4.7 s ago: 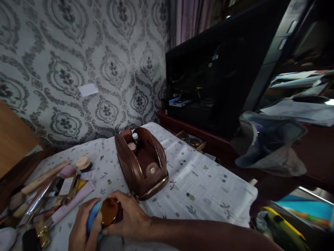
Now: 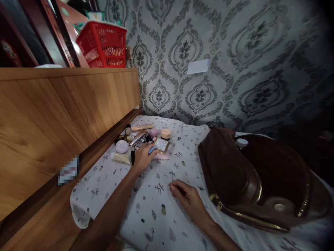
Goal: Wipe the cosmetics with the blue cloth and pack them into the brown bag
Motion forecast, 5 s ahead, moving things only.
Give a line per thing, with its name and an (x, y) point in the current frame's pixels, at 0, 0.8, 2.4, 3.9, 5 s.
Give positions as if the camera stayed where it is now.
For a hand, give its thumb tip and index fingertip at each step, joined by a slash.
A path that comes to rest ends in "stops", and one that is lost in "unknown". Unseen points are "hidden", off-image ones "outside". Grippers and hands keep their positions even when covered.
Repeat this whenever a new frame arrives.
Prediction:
blue cloth: (152, 150) (150, 150) (166, 167) (167, 179) (169, 191)
black bottle with silver cap: hidden (151, 137) (196, 186) (194, 182) (192, 196)
left hand: (156, 150)/(156, 147) (153, 147)/(155, 149) (170, 152)/(168, 152) (175, 164)/(173, 168) (188, 200)/(188, 192)
right hand: (171, 185)/(170, 192) (173, 186)/(172, 195) (188, 182)/(182, 181) (198, 176)/(198, 179) (200, 176)/(192, 177)

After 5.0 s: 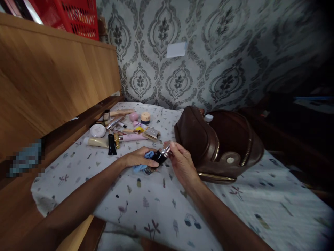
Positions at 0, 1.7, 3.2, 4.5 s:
blue cloth: (143, 162) hidden (134, 151) (160, 167)
black bottle with silver cap: (160, 156) (153, 150) (143, 148) (171, 167)
right hand: (170, 142)/(165, 146) (151, 160)/(153, 143) (150, 157)/(145, 160) (183, 156)/(184, 153)

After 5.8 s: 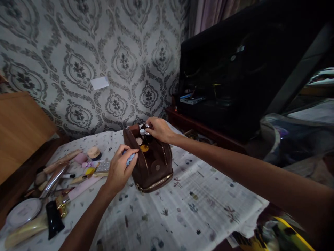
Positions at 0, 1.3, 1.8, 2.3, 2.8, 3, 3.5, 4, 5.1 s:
blue cloth: (130, 159) (130, 160) (127, 163) (116, 178) (109, 186) (103, 182) (101, 193) (97, 210) (82, 219)
square gold compact with glittery lid: (103, 168) (103, 168) (103, 168) (103, 168) (103, 168) (103, 168) (106, 167) (106, 191) (100, 212)
left hand: (136, 154)/(140, 152) (135, 156)/(139, 151) (132, 159)/(138, 150) (121, 176)/(124, 171) (111, 186)/(113, 183) (101, 184)/(105, 174) (97, 177)/(103, 166) (103, 205)/(106, 194) (84, 224)/(89, 212)
right hand: (148, 128)/(146, 126) (141, 135)/(140, 132) (145, 128)/(145, 132) (130, 212)/(137, 216) (113, 197)/(112, 198) (112, 200)/(111, 200) (111, 199)/(111, 198) (104, 199)/(106, 192) (102, 223)/(107, 218)

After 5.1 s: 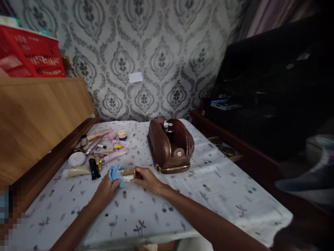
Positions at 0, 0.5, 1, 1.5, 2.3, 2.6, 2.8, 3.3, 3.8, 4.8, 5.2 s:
blue cloth: (116, 174) (121, 166) (116, 172) (110, 169) (125, 168) (126, 170) (120, 169) (115, 176) (114, 178) (96, 183) (112, 183)
square gold compact with glittery lid: (128, 174) (126, 177) (127, 175) (128, 172) (132, 175) (129, 177) (126, 178) (128, 176) (122, 182) (113, 181) (117, 182)
left hand: (118, 177)/(119, 172) (113, 174)/(120, 162) (108, 182)/(116, 172) (105, 177)/(109, 160) (122, 178)/(125, 166) (122, 180)/(125, 170) (114, 178)/(116, 170) (116, 180)/(116, 180) (109, 183)/(116, 176) (88, 193)/(99, 181) (102, 190)/(114, 182)
right hand: (131, 180)/(134, 179) (129, 181)/(133, 180) (130, 180)/(134, 180) (133, 174)/(133, 172) (130, 180)/(130, 178) (129, 180)/(131, 181) (128, 179)/(130, 179) (131, 178)/(132, 178) (124, 180)/(121, 174) (119, 188)/(118, 185) (118, 187)/(118, 187)

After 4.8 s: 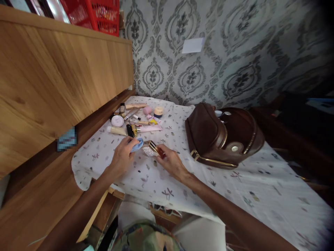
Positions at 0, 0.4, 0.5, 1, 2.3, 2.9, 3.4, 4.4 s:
blue cloth: (137, 144) (155, 149) (147, 145) (138, 149) (143, 162) (155, 150) (137, 159) (166, 152)
square gold compact with glittery lid: (150, 149) (155, 150) (156, 151) (155, 150) (157, 158) (158, 162) (153, 161) (185, 147)
left hand: (130, 149)/(141, 144) (145, 151)/(157, 148) (140, 149)/(151, 145) (139, 152)/(144, 147) (135, 167)/(147, 158) (152, 157)/(159, 152) (140, 156)/(142, 154) (168, 146)/(165, 141)
right hand: (156, 156)/(155, 153) (155, 154)/(156, 155) (155, 154)/(155, 153) (157, 156)/(156, 146) (154, 170)/(164, 145) (158, 165)/(156, 157) (158, 164)/(154, 157) (192, 153)/(192, 150)

